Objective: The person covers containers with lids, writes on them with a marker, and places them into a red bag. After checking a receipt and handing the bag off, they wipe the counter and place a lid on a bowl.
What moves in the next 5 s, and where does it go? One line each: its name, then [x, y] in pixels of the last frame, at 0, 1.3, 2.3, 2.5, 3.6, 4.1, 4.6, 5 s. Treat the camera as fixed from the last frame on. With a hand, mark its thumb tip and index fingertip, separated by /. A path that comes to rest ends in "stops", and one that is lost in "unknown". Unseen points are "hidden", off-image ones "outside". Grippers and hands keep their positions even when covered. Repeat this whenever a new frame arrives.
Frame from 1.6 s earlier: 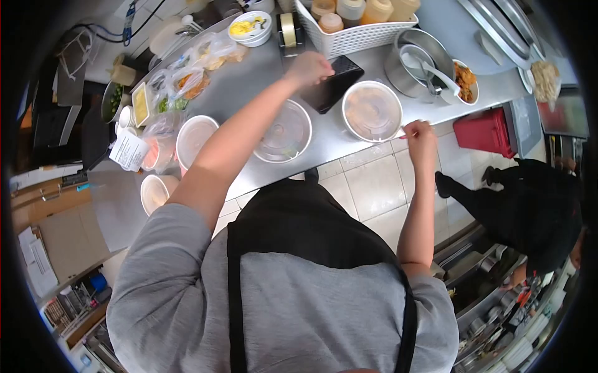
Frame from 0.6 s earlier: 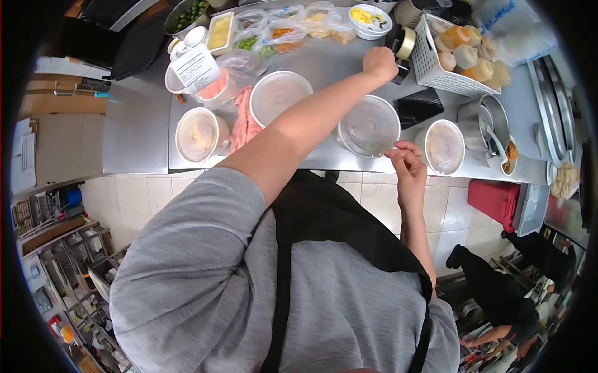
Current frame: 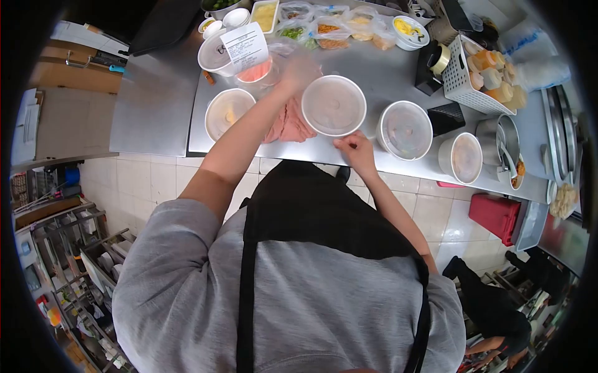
wide white lidded bowl of pale food: [334, 105] [334, 105] [334, 105] [334, 105] [334, 105] [341, 105] [330, 112] [333, 118]
small white lidded container of yellow food: [228, 113] [228, 113] [233, 118] [232, 119] [215, 106] stops
white bowl of fried chicken: [519, 173] [519, 173] [519, 173] [519, 173] [513, 170] [537, 187] [382, 62] [391, 61]
left hand: [316, 74]/[315, 65] [435, 83]/[429, 82] [220, 86]/[220, 82] [224, 96]/[227, 93] [202, 78]/[194, 75] [367, 129]/[372, 87] [357, 141]/[361, 97] [352, 90]/[347, 50]
right hand: [335, 141]/[339, 143] [427, 169]/[423, 167] [247, 141]/[250, 142] [241, 140]/[243, 135] [503, 179]/[507, 187] [547, 201]/[545, 193] [402, 69]/[408, 68] unknown

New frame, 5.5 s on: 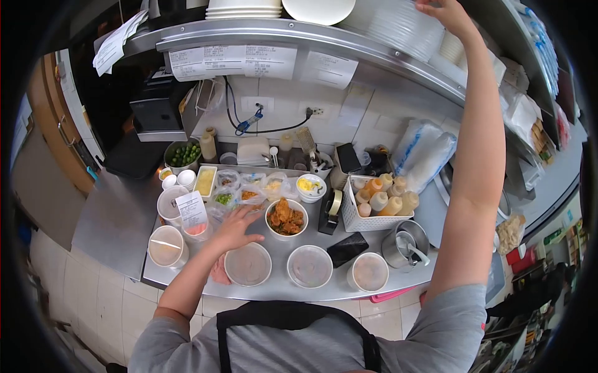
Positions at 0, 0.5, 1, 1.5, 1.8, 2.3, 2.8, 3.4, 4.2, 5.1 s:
white bowl of fried chicken: [286, 219] [286, 219] [286, 219] [286, 219] [287, 218] [276, 211] [279, 213] [278, 221] stops
clear round plastic lid: hidden [375, 142] [290, 201] [319, 208] [316, 213] [304, 208] [280, 209] [278, 219] stops
left hand: [262, 239]/[261, 212] [253, 205]/[252, 201] [265, 194]/[263, 190] [288, 205]/[283, 194] [289, 225]/[297, 215] [283, 219]/[284, 217] [263, 196]/[261, 194] [267, 202]/[266, 200] [267, 191]/[268, 185] [293, 226]/[299, 214]
right hand: [423, 5]/[423, 4] [412, 121]/[418, 108] [311, 188]/[308, 191] [332, 208]/[325, 205] [331, 209]/[324, 206] [319, 203]/[313, 202] [298, 199]/[298, 199] [292, 203]/[293, 202] [324, 200]/[326, 196] [302, 225]/[302, 224]

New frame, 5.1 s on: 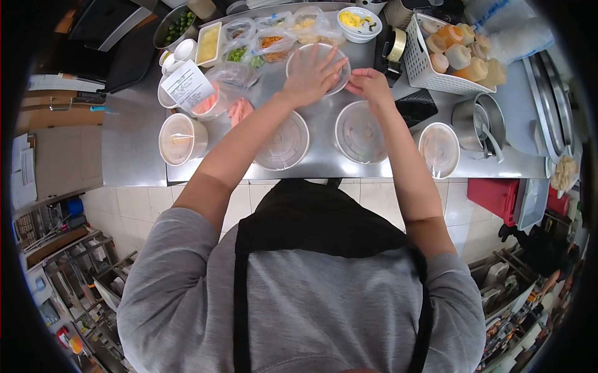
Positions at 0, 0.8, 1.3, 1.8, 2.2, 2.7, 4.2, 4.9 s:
white bowl of fried chicken: [318, 71] [321, 72] [323, 72] [324, 73] [324, 72] [327, 74] hidden [343, 71]
clear round plastic lid: [318, 69] [321, 70] [323, 71] [324, 72] [324, 71] [327, 73] hidden [344, 70]
right hand: [351, 74]/[350, 72] [351, 80]/[351, 79] [352, 78]/[351, 80] [345, 83]/[344, 88] [340, 91]/[338, 92] [342, 95]/[340, 95] [356, 85]/[353, 84] [360, 69]/[358, 69]

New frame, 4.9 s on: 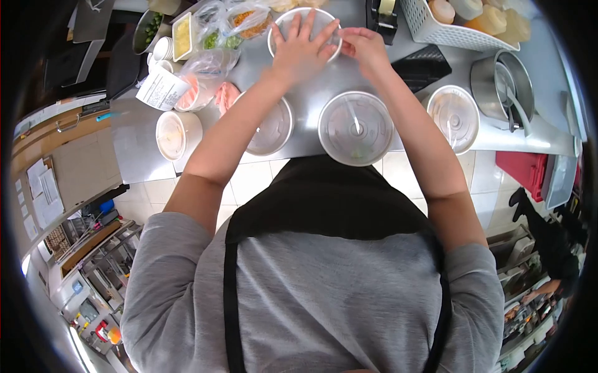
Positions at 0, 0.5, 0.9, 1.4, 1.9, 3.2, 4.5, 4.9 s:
white bowl of fried chicken: [305, 38] [303, 42] [269, 36] [269, 36] [269, 36] [269, 36] [285, 48] [284, 50]
clear round plastic lid: [305, 36] [302, 41] [268, 35] [268, 35] [268, 35] [268, 35] [283, 47] [282, 48]
gray and black marker: hidden hidden hidden hidden hidden hidden [295, 33] [307, 23]
left hand: [330, 45]/[332, 19] [334, 52]/[315, 11] [380, 47]/[380, 45] [390, 34]/[387, 34] outside [234, 33]/[230, 31] [259, 48]/[254, 48] [257, 48]/[253, 45]
right hand: [341, 29]/[340, 30] [332, 14]/[329, 15] [389, 13]/[393, 15] [373, 160]/[371, 160] [323, 57]/[337, 60] outside [272, 41]/[282, 40] [284, 36]/[290, 35]

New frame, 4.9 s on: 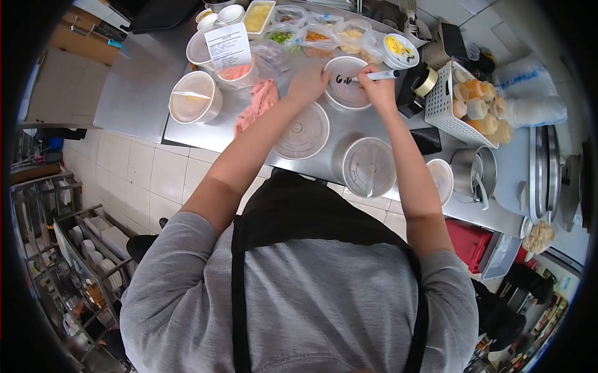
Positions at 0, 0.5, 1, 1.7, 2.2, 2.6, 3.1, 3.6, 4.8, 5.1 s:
wide white lidded bowl of dark food: [367, 167] [367, 167] [367, 167] [367, 167] [367, 167] [367, 167] [367, 167] [372, 148] stops
gray and black marker: [377, 76] [385, 75] [385, 76] [389, 77] [392, 79] [391, 79] [416, 165] [407, 132] [404, 158] [405, 157]
black marker cap: hidden hidden hidden hidden hidden hidden [279, 70] [340, 159] stops
left hand: [330, 70]/[323, 65] [331, 70]/[324, 63] [330, 69]/[323, 64] [330, 68]/[322, 64] [330, 68]/[322, 65] [329, 68]/[321, 65] [296, 68]/[295, 65] [348, 162]/[360, 146] [343, 156]/[362, 140] [342, 155]/[361, 142]
right hand: [357, 75]/[359, 77] [365, 74]/[366, 76] [367, 73]/[369, 74] [370, 74]/[370, 76] [375, 75]/[374, 78] [373, 76]/[373, 78] [404, 148]/[411, 142] [388, 121]/[389, 118] [386, 149]/[388, 152] [386, 150]/[389, 152]

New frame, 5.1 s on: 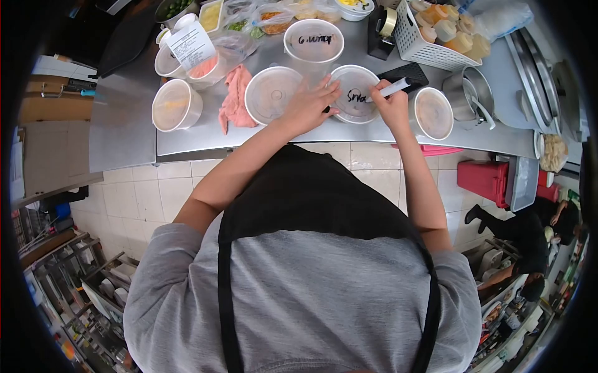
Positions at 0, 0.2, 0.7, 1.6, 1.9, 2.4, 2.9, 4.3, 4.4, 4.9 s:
small white lidded container of brownish food: [432, 114] [432, 114] [432, 114] [432, 114] [432, 114] [432, 114] [420, 118] [335, 98] [335, 98] [328, 88]
wide white lidded bowl of dark food: [354, 94] [357, 94] [374, 72] [315, 20] stops
wide white lidded bowl of pale food: [274, 95] [274, 95] [278, 95] [290, 93] [290, 93] [290, 93] [254, 72] stops
gray and black marker: [392, 89] [402, 97] [414, 70] [320, 91] [321, 88] [330, 88] [452, 130] [377, 103] [376, 106] [370, 91]
black marker cap: [326, 109] [325, 110] [241, 96] [261, 103] [261, 103] [261, 102] [233, 84] [308, 92] [308, 92] hidden
left hand: [328, 106]/[343, 87] [335, 110]/[338, 89] [255, 84]/[249, 70] [264, 93]/[259, 82] [264, 93]/[259, 83] [263, 96]/[257, 80] [243, 69]/[234, 56] [310, 85]/[314, 72] [310, 85]/[313, 72] [184, 92]/[175, 82]
right hand: [370, 88]/[374, 90] [389, 77]/[393, 76] [404, 59]/[407, 50] [296, 93]/[301, 94] [298, 93]/[304, 92] [311, 89]/[314, 87] [440, 118]/[446, 112] [355, 97]/[360, 99] [352, 102]/[357, 102] [353, 77]/[355, 63]

